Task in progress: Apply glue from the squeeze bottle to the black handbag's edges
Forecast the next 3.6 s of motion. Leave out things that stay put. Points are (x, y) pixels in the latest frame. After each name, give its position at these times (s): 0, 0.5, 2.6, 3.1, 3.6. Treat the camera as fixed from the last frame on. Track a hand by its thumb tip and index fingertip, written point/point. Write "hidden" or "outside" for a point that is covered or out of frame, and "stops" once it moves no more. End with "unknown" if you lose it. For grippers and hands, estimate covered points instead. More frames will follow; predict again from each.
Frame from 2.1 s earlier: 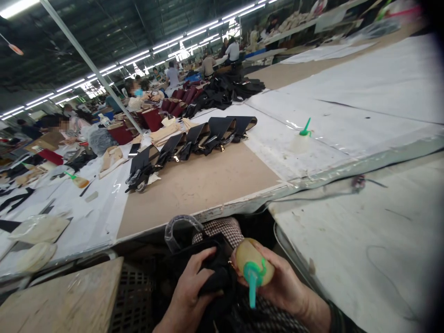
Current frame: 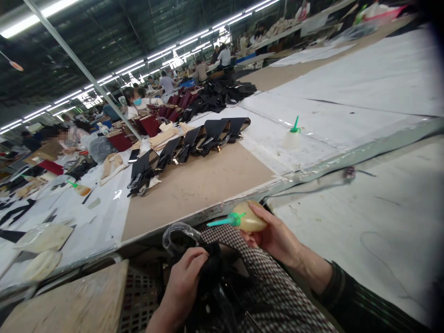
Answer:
yellow glue squeeze bottle with green nozzle: (248, 218) (256, 234) hidden hidden (228, 251)
black handbag with plastic-wrapped handles: (216, 285) (184, 299) hidden (182, 279) (180, 303)
left hand: (199, 264)/(210, 260) (160, 259)/(157, 262) unknown
right hand: (248, 207)/(240, 219) (256, 227)/(241, 219) unknown

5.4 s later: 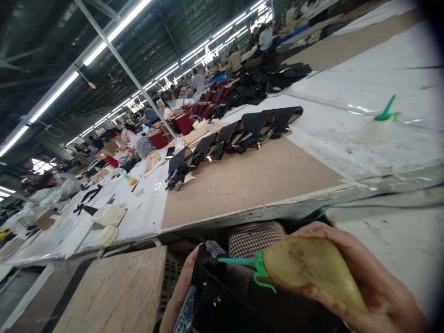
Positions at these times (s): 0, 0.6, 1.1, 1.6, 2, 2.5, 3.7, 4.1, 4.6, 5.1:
yellow glue squeeze bottle with green nozzle: (305, 270) (291, 277) (302, 281) (320, 276) (322, 261) (295, 252) (297, 258) (313, 279) (331, 304) (347, 266)
black handbag with plastic-wrapped handles: (239, 303) (238, 304) (239, 306) (238, 312) (236, 317) (240, 317) (244, 329) (244, 331) outside (238, 290)
right hand: (304, 279)/(306, 233) (295, 286)/(286, 247) (298, 296)/(299, 248) (319, 282)/(320, 240) (320, 263)/(318, 236) (290, 257)/(287, 230) (291, 264)/(286, 236) (305, 283)/(295, 252) (321, 309)/(308, 277) (339, 262)/(343, 244)

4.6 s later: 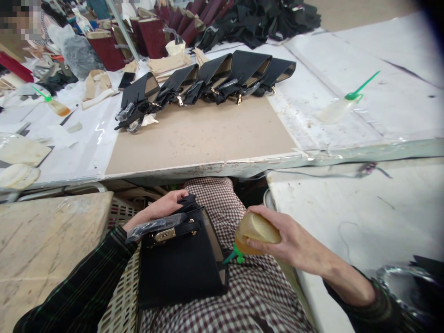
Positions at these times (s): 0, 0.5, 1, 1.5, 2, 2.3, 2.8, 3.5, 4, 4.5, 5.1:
yellow glue squeeze bottle with green nozzle: (255, 235) (277, 209) (259, 206) (245, 220) (243, 224) (247, 229) (249, 234) (253, 216) (242, 212) (245, 214) (243, 221)
black handbag with plastic-wrapped handles: (180, 257) (182, 229) (165, 226) (174, 252) (175, 253) (177, 252) (178, 253) (181, 231) (178, 240) stops
left hand: (191, 210)/(187, 205) (179, 214)/(179, 211) (169, 195)/(165, 189) (181, 209)/(178, 201) (180, 207)/(178, 201) (181, 208)/(180, 202) (183, 209)/(181, 203) (176, 222)/(176, 219) (173, 242)/(174, 241) stops
right hand: (247, 239)/(244, 217) (274, 207)/(280, 194) (256, 208)/(263, 189) (239, 224)/(247, 199) (239, 229)/(241, 203) (243, 235)/(242, 210) (242, 237)/(241, 215) (246, 216)/(253, 201) (235, 213)/(240, 198) (240, 215)/(246, 202) (238, 220)/(241, 207)

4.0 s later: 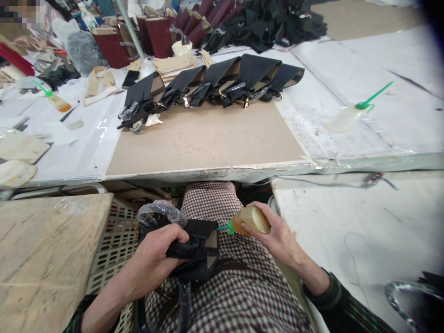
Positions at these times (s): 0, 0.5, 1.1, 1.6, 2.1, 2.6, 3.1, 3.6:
yellow glue squeeze bottle with green nozzle: (250, 222) (252, 224) (251, 231) (252, 233) (250, 237) (251, 238) (256, 254) (261, 252)
black handbag with plastic-wrapped handles: (184, 252) (185, 249) (186, 249) (187, 254) (182, 262) (183, 264) (185, 261) (185, 259)
left hand: (178, 253)/(180, 253) (180, 248)/(181, 249) (180, 250)/(181, 250) (182, 256)/(183, 257) (171, 275)/(182, 278) (171, 280)/(184, 284) (172, 274)/(181, 279) (172, 270)/(176, 276)
right hand: (243, 222)/(248, 206) (248, 225)/(254, 211) (246, 230)/(248, 215) (246, 233)/(249, 217) (246, 235)/(249, 222) (246, 231)/(248, 227) (253, 246)/(246, 245) (257, 245)/(255, 238)

